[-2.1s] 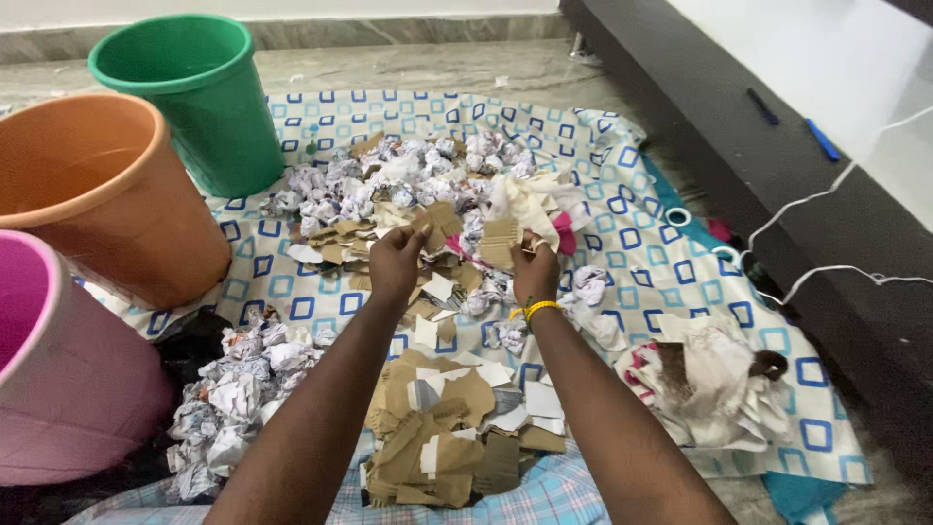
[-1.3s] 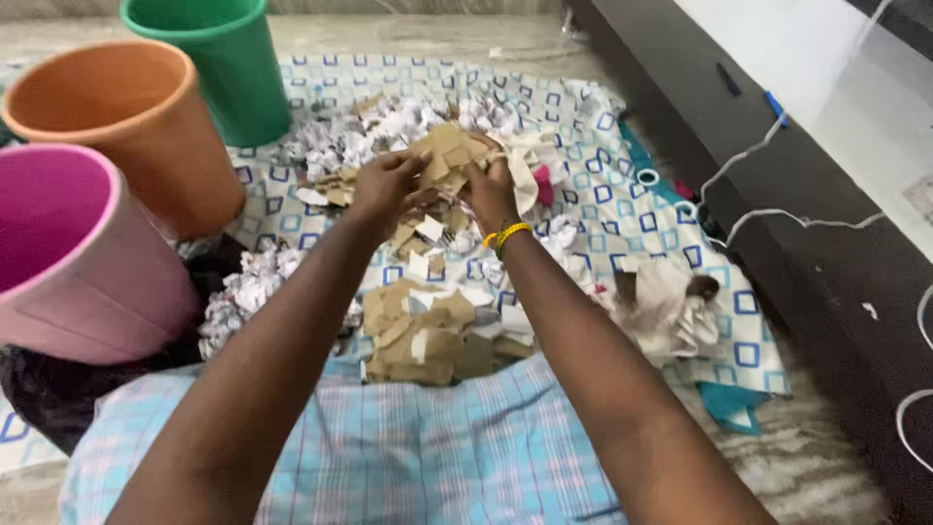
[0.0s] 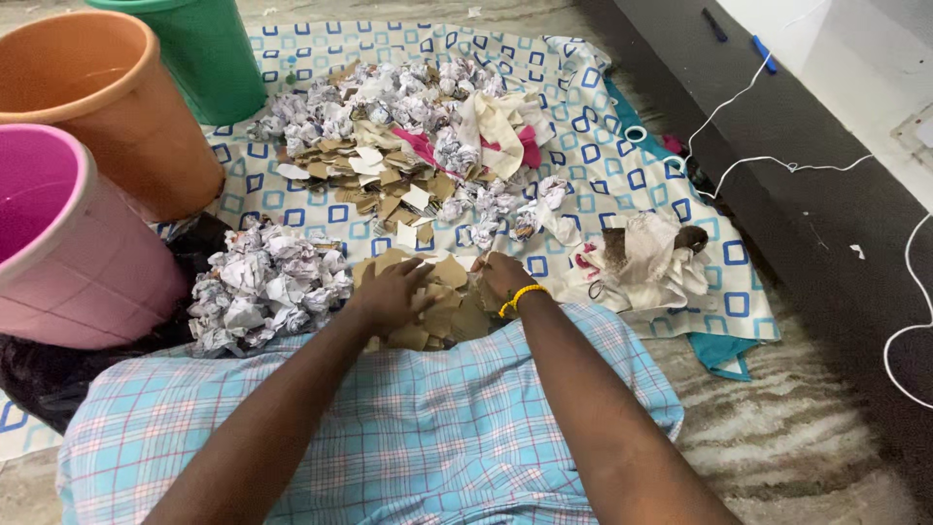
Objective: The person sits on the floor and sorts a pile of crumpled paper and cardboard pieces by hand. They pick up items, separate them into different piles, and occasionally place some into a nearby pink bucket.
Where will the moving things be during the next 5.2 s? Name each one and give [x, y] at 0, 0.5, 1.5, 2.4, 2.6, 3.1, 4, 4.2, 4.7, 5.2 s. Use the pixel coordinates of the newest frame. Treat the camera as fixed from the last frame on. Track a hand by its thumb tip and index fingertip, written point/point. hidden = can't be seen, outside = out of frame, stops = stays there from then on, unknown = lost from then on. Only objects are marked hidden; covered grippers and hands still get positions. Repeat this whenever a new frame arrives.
torn brown cardboard scrap: hidden hidden hidden [401, 187] [401, 187] [405, 162] [451, 118] [460, 144] [467, 252] [456, 287]
small square cardboard piece: hidden hidden [435, 182] [446, 179] [451, 182] [478, 174] [480, 126] [482, 147] [479, 253] [469, 287]
left hand: [434, 300]/[428, 265] [404, 250]/[397, 232] [368, 209]/[353, 206] [395, 212]/[382, 186] [382, 192]/[377, 186] [398, 149]/[398, 146] [425, 112]/[430, 104] [413, 122]/[420, 116] [455, 241]/[458, 229] [453, 277]/[452, 270]
right hand: [482, 268]/[475, 268] [497, 249]/[479, 242] [446, 219]/[444, 207] [456, 197]/[454, 182] [462, 195]/[460, 184] [485, 180]/[487, 181] [460, 128]/[459, 121] [463, 149]/[466, 139] [476, 246]/[472, 235] [477, 280]/[469, 272]

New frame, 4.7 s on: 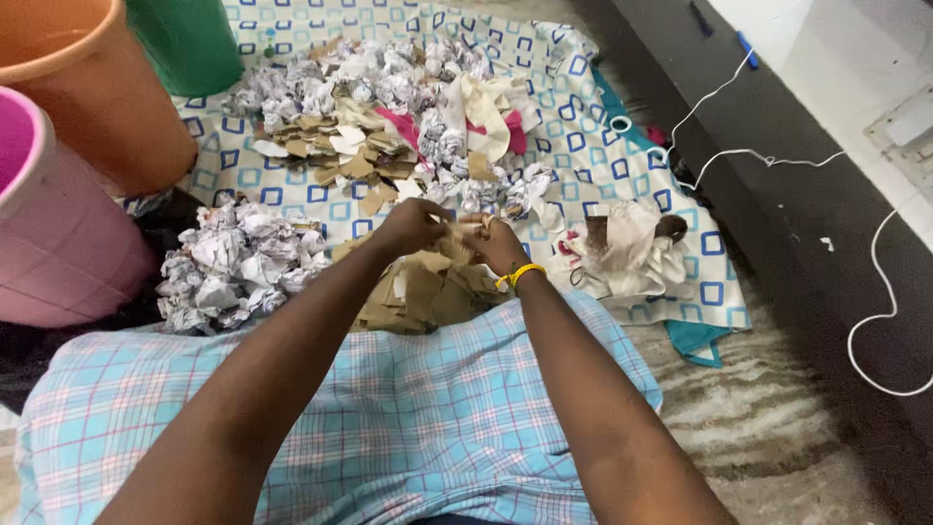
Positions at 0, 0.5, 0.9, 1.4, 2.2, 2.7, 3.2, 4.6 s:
torn brown cardboard scrap: [453, 242] [442, 277] [431, 279] [431, 279] hidden hidden hidden hidden
small square cardboard piece: [465, 244] [455, 276] [447, 278] [437, 273] hidden hidden hidden hidden
bunch of brown cardboard pieces: hidden hidden hidden [391, 171] [391, 171] [388, 158] [409, 146] [377, 124]
left hand: [442, 230]/[445, 219] [440, 266]/[438, 259] [434, 260]/[433, 256] [405, 224]/[403, 221] [379, 201]/[374, 182] [379, 182]/[377, 167] [392, 177]/[383, 158] [375, 130]/[375, 130]
right hand: [462, 236]/[459, 225] [463, 269]/[455, 262] [453, 267]/[456, 263] [445, 237]/[446, 233] [403, 205]/[405, 191] [413, 173]/[417, 171] [430, 147]/[437, 135] [407, 143]/[417, 104]

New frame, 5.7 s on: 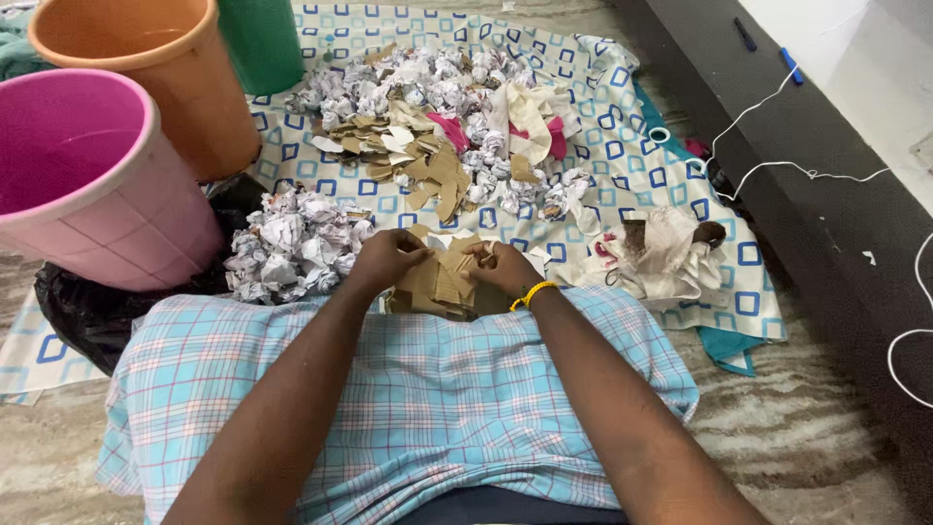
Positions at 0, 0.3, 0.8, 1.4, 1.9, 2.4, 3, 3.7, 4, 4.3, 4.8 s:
narrow brown cardboard piece: [442, 171] [442, 171] [442, 171] [442, 171] [433, 166] [452, 166] [449, 160] [436, 251] [436, 253] [435, 262] [429, 267]
small angular cardboard piece: [522, 169] [522, 169] [522, 169] [522, 169] [528, 166] [523, 169] [470, 156] [454, 251] [455, 254] [456, 261] [449, 269]
left hand: [427, 257]/[417, 252] [429, 249]/[417, 247] [417, 225]/[410, 232] [433, 221]/[424, 205] [446, 205]/[436, 196] [439, 171]/[436, 170] [436, 155]/[447, 160] [433, 240]/[428, 231] [432, 246]/[427, 239] [426, 250]/[426, 241] [423, 248]/[423, 242]
right hand: [464, 275]/[465, 254] [463, 274]/[467, 256] [478, 241]/[476, 244] [510, 210]/[510, 199] [508, 196]/[517, 168] [525, 181]/[520, 180] [473, 165]/[474, 165] [461, 249]/[461, 229] [458, 251]/[459, 230] [452, 254]/[449, 240] [451, 259]/[452, 248]

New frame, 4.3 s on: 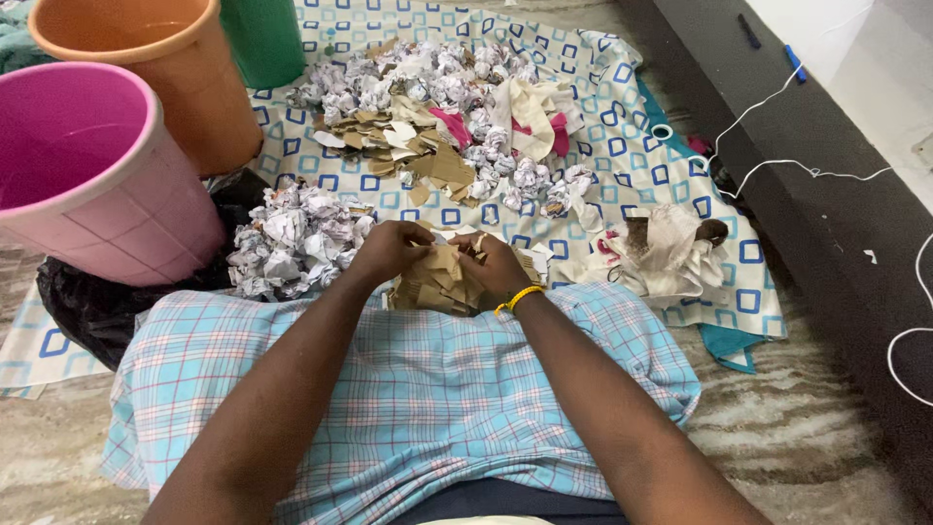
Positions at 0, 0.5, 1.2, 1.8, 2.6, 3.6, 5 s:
flat rectangular cardboard piece: [453, 166] [453, 166] [453, 166] [438, 164] [475, 144] [485, 95] [464, 255]
tiny brown cardboard scrap: hidden hidden hidden [370, 162] [406, 130] [415, 94] [437, 251]
left hand: [429, 252]/[429, 243] [427, 251]/[426, 244] [407, 205]/[403, 213] [373, 192]/[370, 167] [407, 133]/[402, 137] [421, 104]/[415, 111] [443, 291]/[437, 236]
right hand: [456, 257]/[452, 243] [454, 261]/[455, 250] [475, 217]/[469, 225] [446, 195]/[453, 182] [479, 163]/[483, 138] [486, 108]/[495, 91] [479, 250]/[478, 239]

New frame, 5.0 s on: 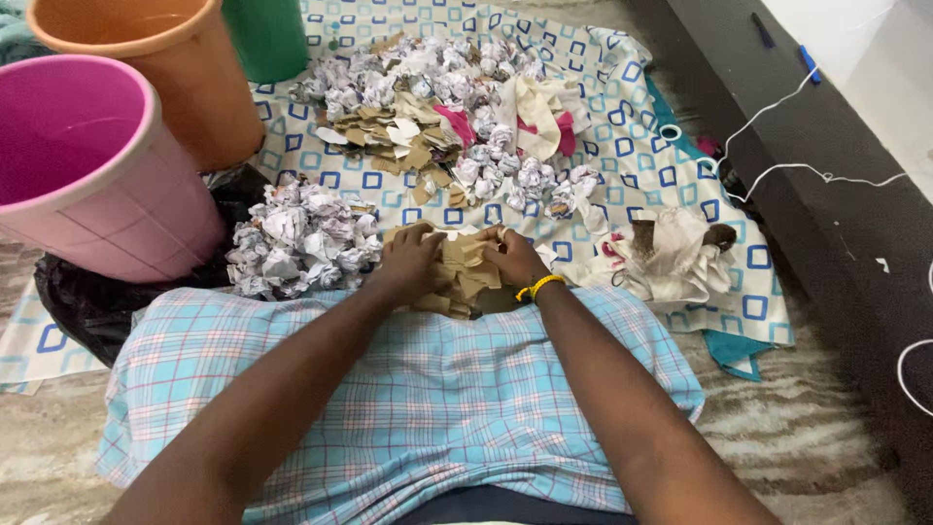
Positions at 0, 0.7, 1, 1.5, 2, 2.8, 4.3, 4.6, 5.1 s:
flat rectangular cardboard piece: [466, 257] [467, 258] [455, 273] [443, 265] [443, 265] [443, 265] hidden hidden hidden
rounded white card piece: hidden hidden hidden hidden hidden hidden [450, 222] [450, 245] [444, 254]
left hand: [445, 292]/[440, 237] [452, 278]/[454, 244] [449, 264]/[447, 241] [449, 236]/[442, 229] [411, 188]/[405, 186] [415, 175]/[414, 172] [427, 210]/[433, 202] [430, 240]/[427, 233] [423, 253]/[416, 247]
right hand: [482, 251]/[480, 240] [460, 266]/[466, 243] [463, 255]/[456, 241] [469, 236]/[470, 231] [460, 212]/[457, 201] [439, 158]/[440, 138] [469, 226]/[469, 206] [475, 244]/[474, 228] [468, 251]/[470, 245]

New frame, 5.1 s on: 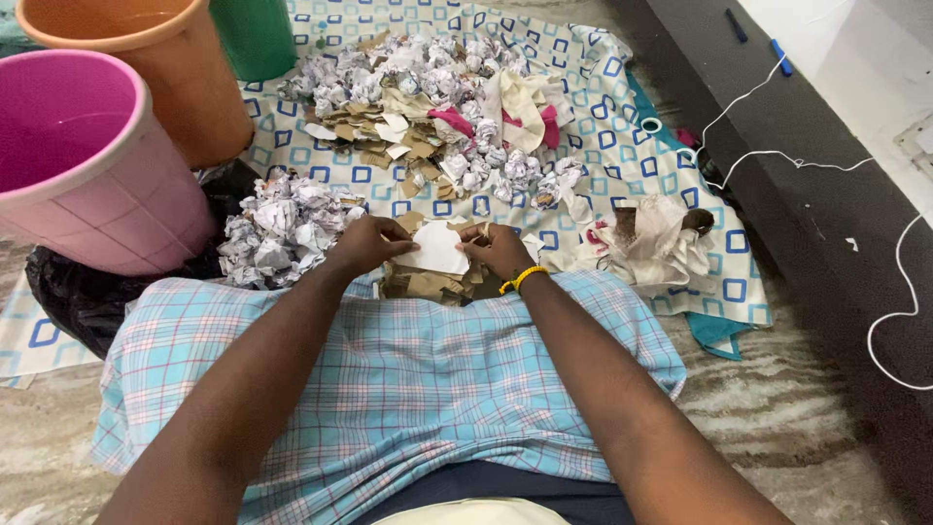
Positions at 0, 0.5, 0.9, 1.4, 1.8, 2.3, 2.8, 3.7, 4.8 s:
cream cloth scrap: [408, 105] [408, 105] [408, 105] [408, 105] [408, 105] [435, 121] [456, 104] [564, 181] [619, 223]
left hand: [415, 249]/[407, 243] [417, 256]/[402, 250] [412, 228]/[401, 240] [405, 186]/[401, 200] [415, 140]/[412, 142] [419, 124]/[421, 133] [435, 101]/[430, 101] [531, 159]/[535, 152] [590, 225]/[597, 223]
right hand: [459, 247]/[461, 241] [457, 254]/[462, 245] [472, 232]/[470, 240] [469, 205]/[468, 197] [444, 171]/[444, 157] [448, 140]/[452, 112] [471, 116]/[473, 101] [596, 185]/[598, 164] [644, 222]/[650, 215]

